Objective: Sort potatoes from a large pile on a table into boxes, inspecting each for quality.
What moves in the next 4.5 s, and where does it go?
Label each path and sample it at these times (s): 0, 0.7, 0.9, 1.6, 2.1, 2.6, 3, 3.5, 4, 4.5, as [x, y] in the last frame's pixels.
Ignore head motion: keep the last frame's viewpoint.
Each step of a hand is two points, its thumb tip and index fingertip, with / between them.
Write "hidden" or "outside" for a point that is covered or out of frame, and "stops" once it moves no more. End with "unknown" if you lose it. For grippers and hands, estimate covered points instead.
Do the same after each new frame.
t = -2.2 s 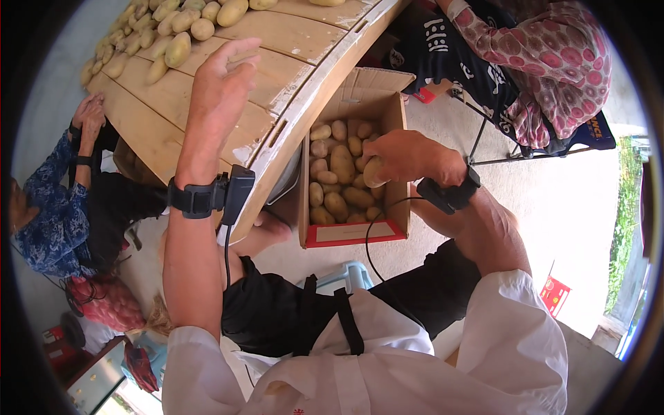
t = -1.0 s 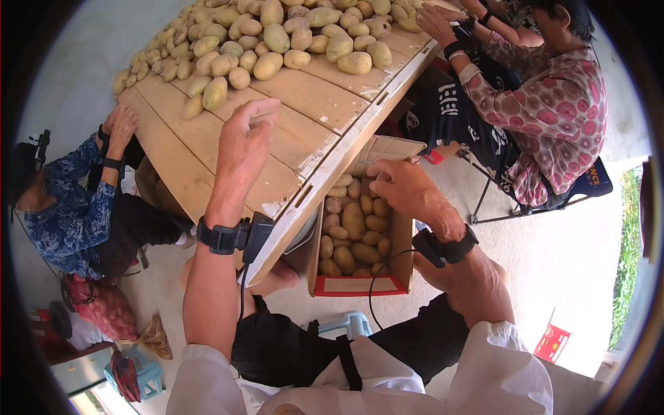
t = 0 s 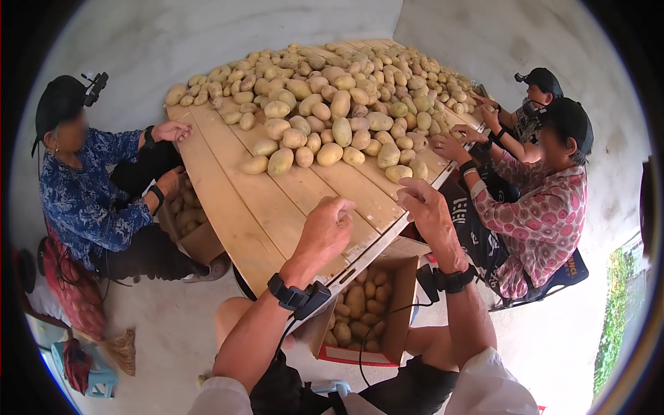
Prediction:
large greenish potato: [341, 132] [341, 132] [347, 132] [347, 143] [351, 147] hidden hidden hidden hidden [331, 252]
yellow oval potato: [330, 155] [330, 155] [330, 155] [330, 155] [330, 155] [331, 170] [334, 182] [326, 197] [301, 222] [299, 225]
round yellow potato: hidden hidden hidden hidden hidden [327, 156] [325, 169] [327, 176] [308, 195] [307, 197]
left hand: [346, 217]/[350, 205] [337, 220]/[342, 207] [333, 221]/[340, 207] [331, 229]/[338, 213] [336, 228]/[343, 216] [327, 228]/[330, 219] [325, 233]/[317, 221] [305, 228]/[296, 198] [289, 221]/[288, 197] [294, 226]/[284, 209]
right hand: [403, 196]/[402, 184] [352, 128]/[359, 116] [346, 126]/[353, 111] [331, 139]/[339, 131] [331, 146]/[339, 142] [328, 159]/[332, 147] [333, 169]/[334, 161] [327, 209]/[326, 192] [312, 245]/[304, 214] [324, 274]/[317, 223]

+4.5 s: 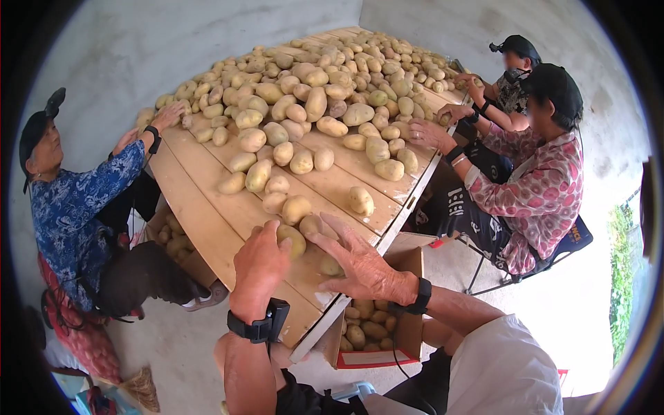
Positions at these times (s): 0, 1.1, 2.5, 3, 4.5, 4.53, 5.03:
large greenish potato: [330, 265] [314, 263] stops
thick yellow potato: hidden hidden [376, 165] [360, 179] [352, 223] stops
long pale potato: [332, 127] [332, 127] [337, 138] [311, 152] stops
left hand: [286, 241]/[273, 224] [311, 246]/[278, 226] [321, 264]/[290, 228] [317, 262]/[289, 227] [316, 258]/[290, 227] [317, 257]/[292, 226] [319, 255]/[295, 223]
right hand: [326, 287]/[311, 236] [377, 180]/[382, 155] [331, 127]/[346, 126] [325, 141]/[328, 133] [362, 188]/[366, 168] [369, 178]/[374, 160] [362, 176]/[363, 163]

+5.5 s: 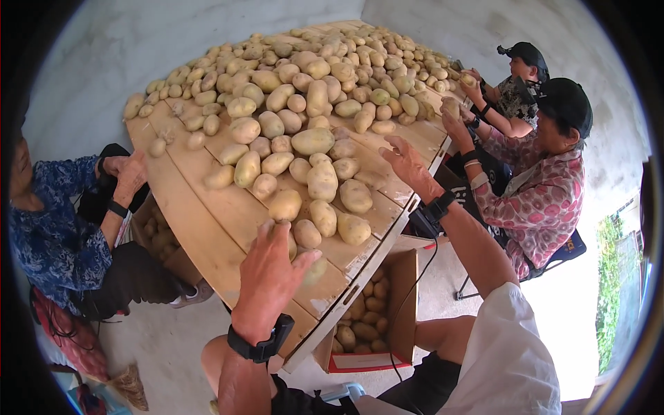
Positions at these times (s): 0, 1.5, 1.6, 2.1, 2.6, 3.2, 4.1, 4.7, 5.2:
plump tan potato: [363, 120] [380, 139] [388, 145] [402, 152] [415, 147] [433, 197] [378, 262] [304, 226] [298, 238]
small oblong potato: [383, 128] [387, 158] [391, 164] hidden hidden [434, 229] [409, 298] [427, 238] [439, 243]
left hand: [313, 254]/[286, 225] [306, 250]/[280, 229] [306, 250]/[280, 228] [300, 252]/[276, 233] [304, 241]/[278, 228] [272, 212]/[271, 228] [380, 268]/[367, 230] [275, 205]/[311, 196] [273, 210]/[299, 203]
right hand: [380, 151]/[385, 137] [375, 150]/[380, 127] [381, 154]/[388, 133] [399, 161]/[406, 147] [409, 147]/[416, 142] [450, 187]/[431, 187] [389, 236]/[363, 246] [439, 201]/[410, 206] [439, 199]/[409, 203]

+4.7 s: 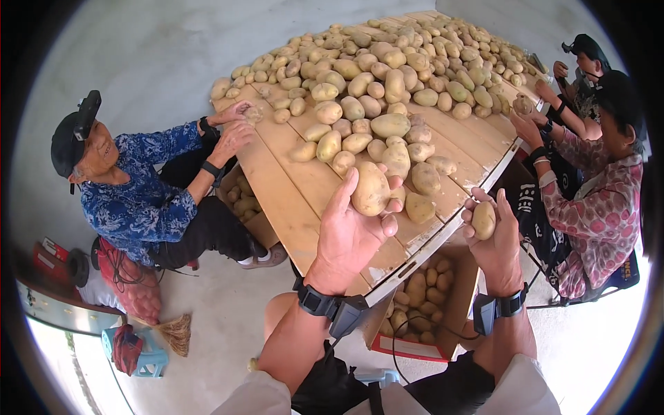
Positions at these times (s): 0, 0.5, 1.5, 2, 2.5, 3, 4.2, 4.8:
plump tan potato: [369, 189] [363, 201] [361, 212] [380, 199] [407, 207] [423, 216] [432, 206] [470, 193]
left hand: [349, 172]/[381, 168] [346, 175]/[369, 172] [355, 174]/[365, 188] [349, 174]/[379, 172] [397, 195]/[409, 181] [411, 216]/[430, 193] [415, 206]/[414, 202] [407, 191]/[407, 192]
right hand: [505, 191]/[477, 192] [503, 188]/[475, 189] [517, 200]/[509, 191] [493, 204]/[486, 198] [426, 232]/[422, 206] [420, 235]/[422, 212] [426, 228]/[441, 200] [468, 199]/[460, 187]

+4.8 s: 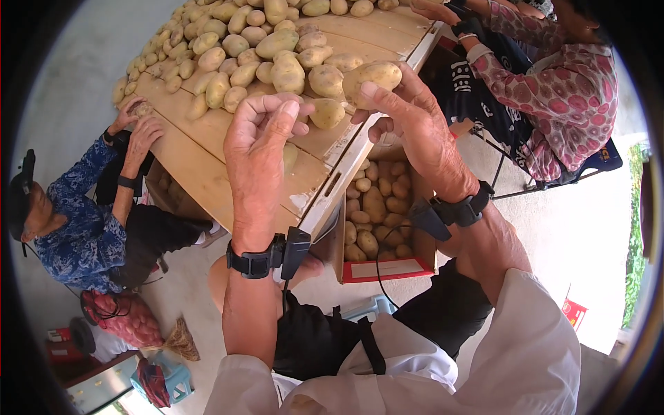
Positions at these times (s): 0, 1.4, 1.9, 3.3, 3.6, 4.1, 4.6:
thick yellow potato: [327, 113] [327, 113] [324, 113] [311, 116] [307, 118] [307, 128] [375, 90]
left hand: [287, 104]/[290, 105] [206, 106]/[223, 103] [225, 105]/[234, 101] [311, 118]/[305, 96] [290, 111]/[301, 99] [282, 111]/[314, 110] [276, 109]/[296, 113]
right hand: [367, 87]/[359, 78] [398, 99]/[394, 88] [334, 142]/[331, 107] [316, 146]/[318, 89] [314, 149]/[319, 91] [312, 159]/[312, 98] [387, 69]/[351, 62]

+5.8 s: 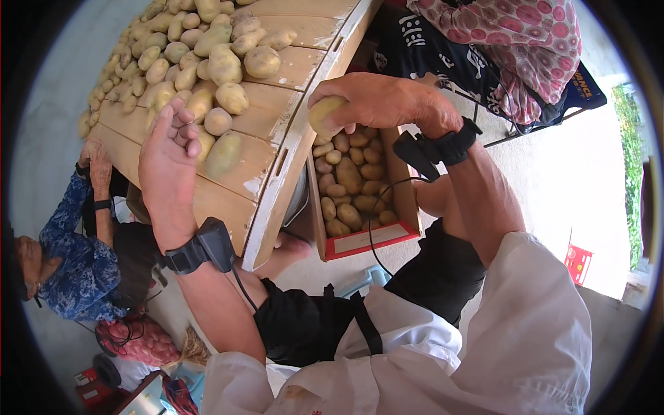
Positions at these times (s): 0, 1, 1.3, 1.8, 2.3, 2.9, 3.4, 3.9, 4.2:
large greenish potato: [223, 154] [223, 154] [223, 154] [223, 154] [223, 154] [237, 158] [229, 158] [147, 125] [135, 136]
thick yellow potato: [328, 114] [370, 116] hidden hidden hidden hidden hidden hidden hidden
right hand: [330, 128]/[314, 113] [376, 102]/[364, 92] [377, 78]/[366, 75] [366, 66]/[363, 62] [356, 68]/[354, 67] [354, 71]/[349, 69] [354, 73]/[348, 72] [350, 75]/[345, 74] [346, 80]/[343, 78]

